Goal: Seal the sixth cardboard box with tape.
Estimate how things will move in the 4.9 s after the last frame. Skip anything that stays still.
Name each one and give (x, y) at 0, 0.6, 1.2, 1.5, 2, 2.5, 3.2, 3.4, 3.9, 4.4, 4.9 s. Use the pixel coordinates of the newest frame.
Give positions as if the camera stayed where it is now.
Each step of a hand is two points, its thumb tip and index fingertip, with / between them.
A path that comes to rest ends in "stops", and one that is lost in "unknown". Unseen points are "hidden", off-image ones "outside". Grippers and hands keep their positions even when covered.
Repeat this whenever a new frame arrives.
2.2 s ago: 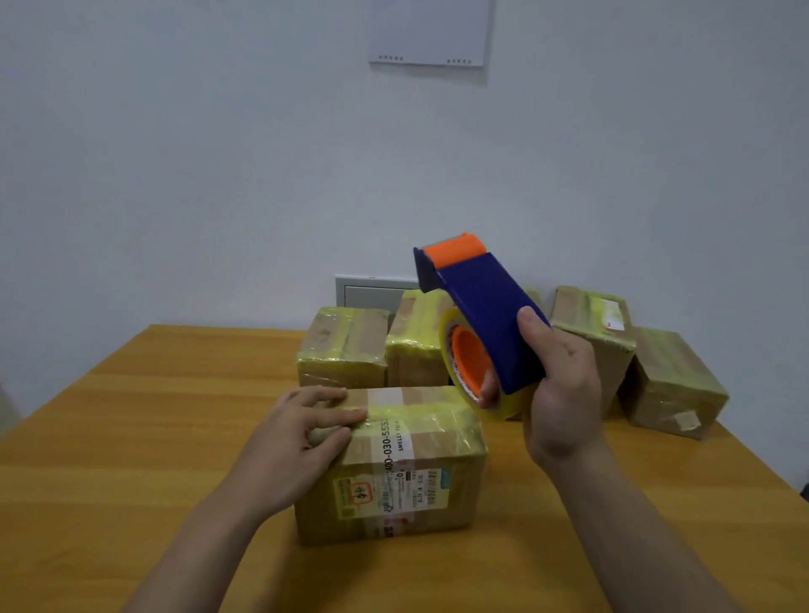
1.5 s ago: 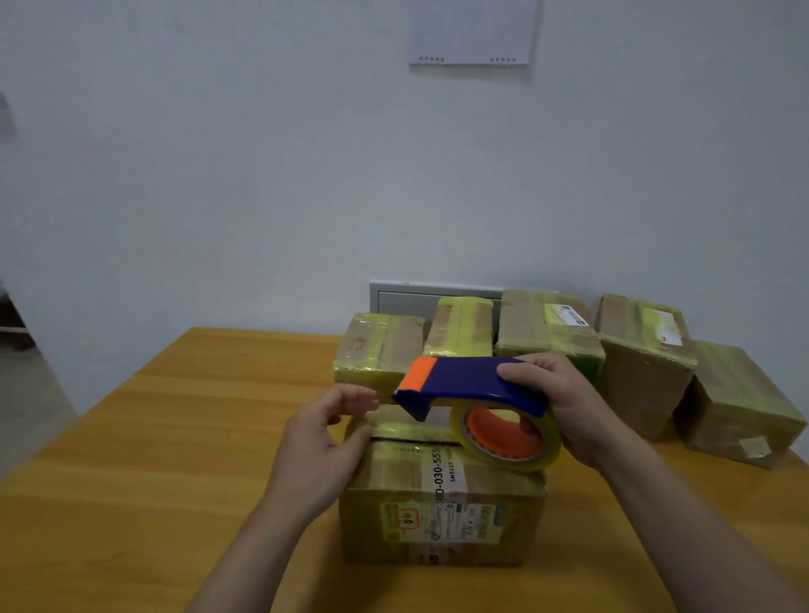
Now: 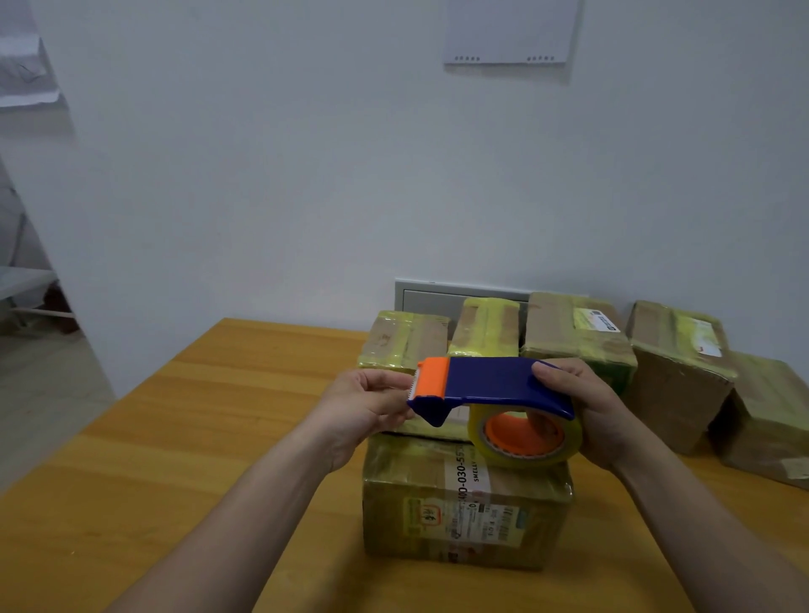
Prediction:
blue and orange tape dispenser: (497, 398) (499, 402) (484, 406) (482, 407) (479, 406) (551, 408) (511, 412) (459, 407) (470, 409) (516, 420) (531, 420)
taped cardboard box with shipping label and numbered white strip: (465, 493) (465, 493) (465, 493) (461, 490) (464, 487) (461, 484) (441, 483) (395, 478) (383, 476) stops
left hand: (414, 402)/(418, 388) (363, 421)/(363, 403) (363, 436)/(358, 418) (374, 430)/(375, 399) (396, 411)/(405, 399) (398, 413)/(403, 415) (433, 502)/(434, 385) (381, 496)/(394, 385) (367, 497)/(385, 386) (410, 503)/(401, 378) (465, 504)/(448, 392)
right hand: (526, 365)/(510, 389) (509, 364)/(502, 384) (481, 369)/(477, 386) (477, 368)/(474, 388) (475, 369)/(471, 389) (535, 365)/(539, 393) (498, 359)/(506, 391) (445, 354)/(456, 383) (465, 355)/(468, 386) (504, 367)/(509, 397) (530, 372)/(540, 406)

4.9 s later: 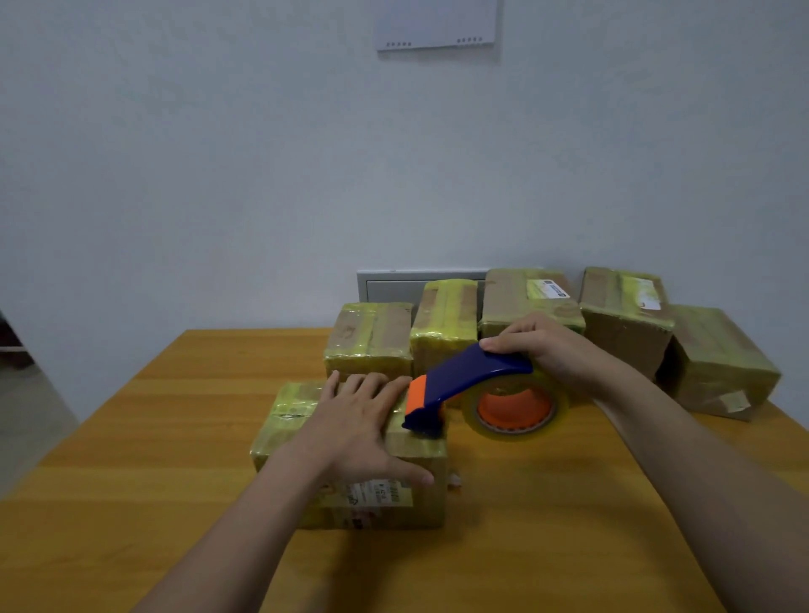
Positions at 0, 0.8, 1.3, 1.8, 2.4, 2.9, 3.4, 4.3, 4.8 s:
blue and orange tape dispenser: (484, 386) (537, 383) (524, 399) (545, 399) (536, 413) (509, 442) (530, 425) (491, 355) (402, 362)
taped cardboard box with shipping label and numbered white strip: (353, 455) (358, 451) (363, 452) (365, 454) (366, 456) (369, 452) (366, 453) (359, 454) (354, 464)
left hand: (430, 473)/(411, 372) (461, 471)/(430, 378) (461, 473)/(431, 380) (457, 471)/(430, 379) (459, 473)/(429, 380) (471, 471)/(469, 398) (477, 462)/(451, 453) (341, 386)/(295, 370) (345, 395)/(324, 367)
right hand: (477, 340)/(493, 372) (532, 338)/(552, 370) (518, 357)/(515, 383) (548, 361)/(554, 391) (529, 375)/(531, 401) (484, 416)/(511, 437) (524, 385)/(538, 422) (524, 331)/(494, 340) (440, 340)/(415, 348)

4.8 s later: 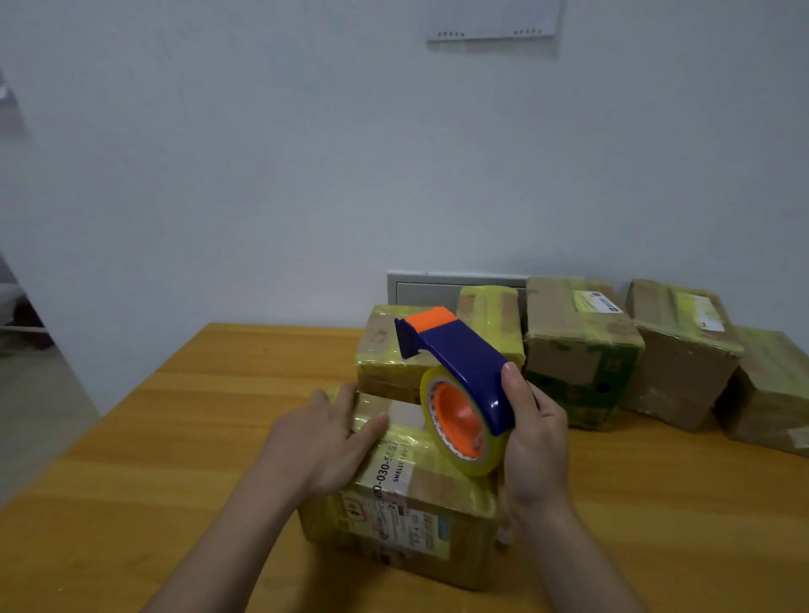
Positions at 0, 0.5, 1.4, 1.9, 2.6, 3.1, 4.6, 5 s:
blue and orange tape dispenser: (460, 382) (529, 400) (596, 439) (556, 436) (546, 444) (581, 449) (553, 462) (536, 460)
taped cardboard box with shipping label and numbered white strip: (401, 490) (426, 503) (493, 503) (500, 554) (500, 554) (500, 554) (500, 554) (451, 506)
left hand: (385, 409)/(360, 375) (419, 401)/(388, 366) (457, 536)/(508, 458) (458, 380)/(461, 410) (439, 441)/(442, 433) (395, 454)/(395, 456) (389, 401)/(402, 372) (428, 399)/(439, 374)
right hand: (508, 361)/(473, 366) (591, 394)/(544, 382) (654, 407)/(603, 409) (609, 404)/(569, 433) (592, 391)/(563, 429) (600, 391)/(585, 433) (558, 407)/(552, 448) (536, 405)/(540, 450)

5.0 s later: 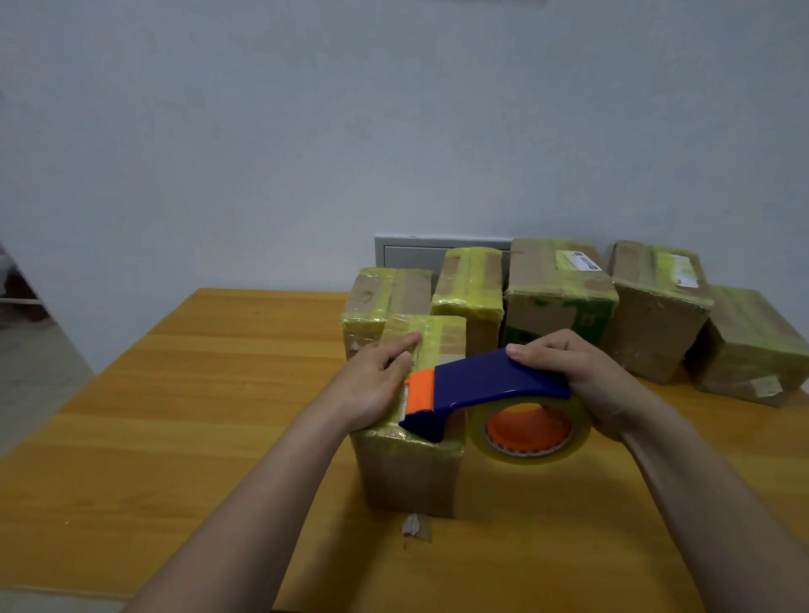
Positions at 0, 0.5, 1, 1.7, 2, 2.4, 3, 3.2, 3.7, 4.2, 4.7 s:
blue and orange tape dispenser: (499, 394) (565, 419) (586, 434) (536, 469) (542, 438) (563, 410) (524, 409) (504, 401) (491, 397) (556, 402) (580, 409)
taped cardboard box with shipping label and numbered white strip: (410, 422) (432, 425) (440, 435) (440, 431) (448, 431) (444, 425) (426, 424) (400, 407) (394, 407) (403, 401) (403, 405)
left hand: (407, 349)/(419, 328) (413, 351)/(423, 327) (415, 351)/(424, 329) (420, 354)/(426, 330) (471, 381)/(427, 338) (471, 428)/(432, 344) (460, 449)/(412, 366) (422, 434)/(355, 357) (375, 408)/(349, 355) (328, 355)/(322, 327) (455, 388)/(444, 368)
right hand: (501, 344)/(504, 386) (579, 370)/(578, 412) (597, 384)/(591, 426) (519, 434)/(546, 463) (532, 397)/(549, 432) (588, 368)/(571, 405) (574, 375)/(537, 392) (558, 377)/(517, 389) (545, 378)/(511, 375) (611, 384)/(569, 382) (636, 388)/(592, 386)

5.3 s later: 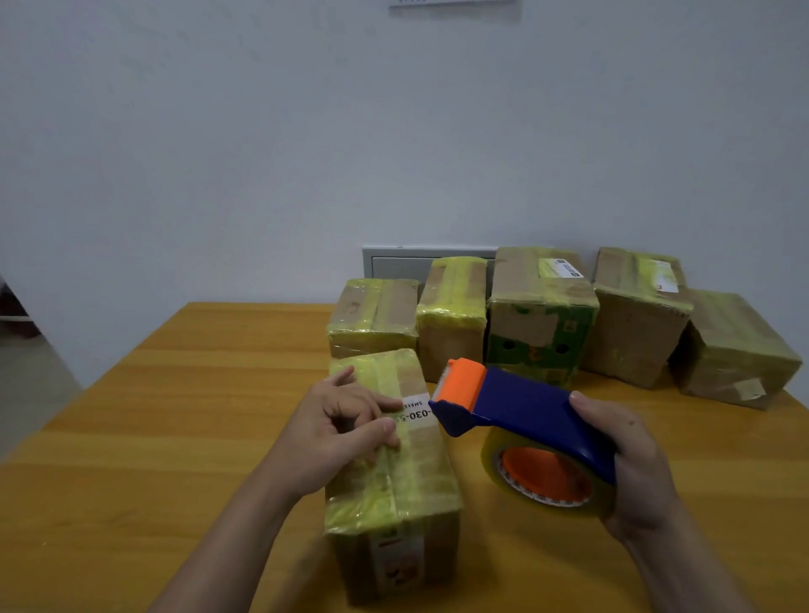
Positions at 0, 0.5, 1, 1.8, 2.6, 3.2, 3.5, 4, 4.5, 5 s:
blue and orange tape dispenser: (528, 426) (501, 418) (492, 420) (480, 446) (514, 456) (517, 459) (506, 474) (515, 473) (488, 464) (485, 470)
taped cardboard box with shipping label and numbered white strip: (393, 470) (407, 434) (395, 460) stops
left hand: (396, 422)/(379, 448) (400, 358)/(398, 346) (395, 382)/(411, 390) (354, 422)/(397, 407) (370, 433)/(379, 426) (351, 427)/(357, 429) (354, 382)/(358, 385) (362, 421)/(360, 425) (363, 427)/(360, 438) (341, 394)/(328, 359)
right hand: (575, 395)/(533, 403) (544, 386)/(513, 413) (545, 387)/(530, 431) (532, 402)/(490, 434) (557, 423)/(555, 467) (564, 409)/(535, 455) (550, 439)/(470, 468) (556, 445)/(522, 476) (489, 464)/(492, 460) (491, 463)/(494, 473)

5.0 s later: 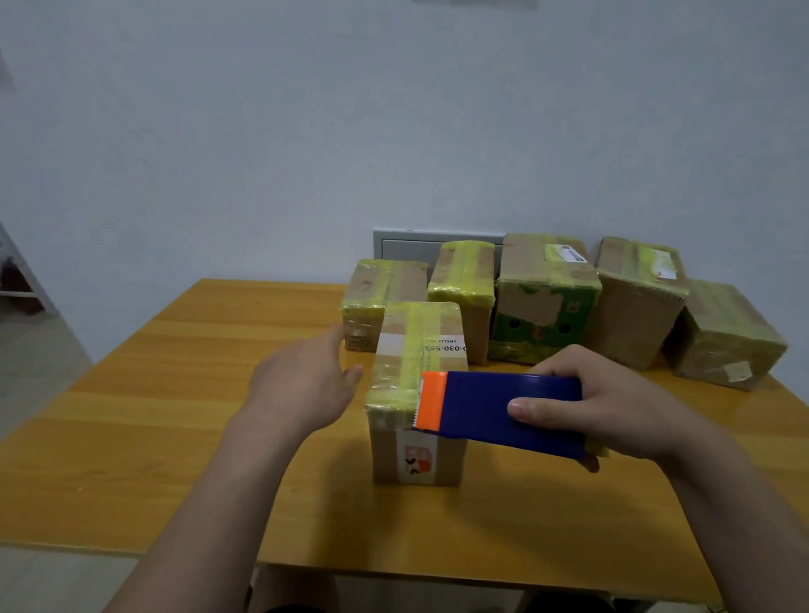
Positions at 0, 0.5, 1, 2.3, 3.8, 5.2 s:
blue and orange tape dispenser: (503, 411) (520, 414) (567, 413) (549, 398) (477, 272) (490, 284)
taped cardboard box with shipping label and numbered white strip: (416, 394) (429, 387) (439, 385) (448, 391) (443, 416) (455, 438)
left hand: (363, 356)/(350, 325) (444, 354)/(433, 320) (463, 356)/(429, 322) (498, 389)/(457, 338) (377, 319)/(402, 340) (418, 457)/(377, 367)
right hand: (510, 402)/(510, 416) (548, 419)/(538, 412) (601, 412)/(573, 404) (533, 384)/(561, 421) (463, 288)/(467, 291) (485, 295)/(479, 303)

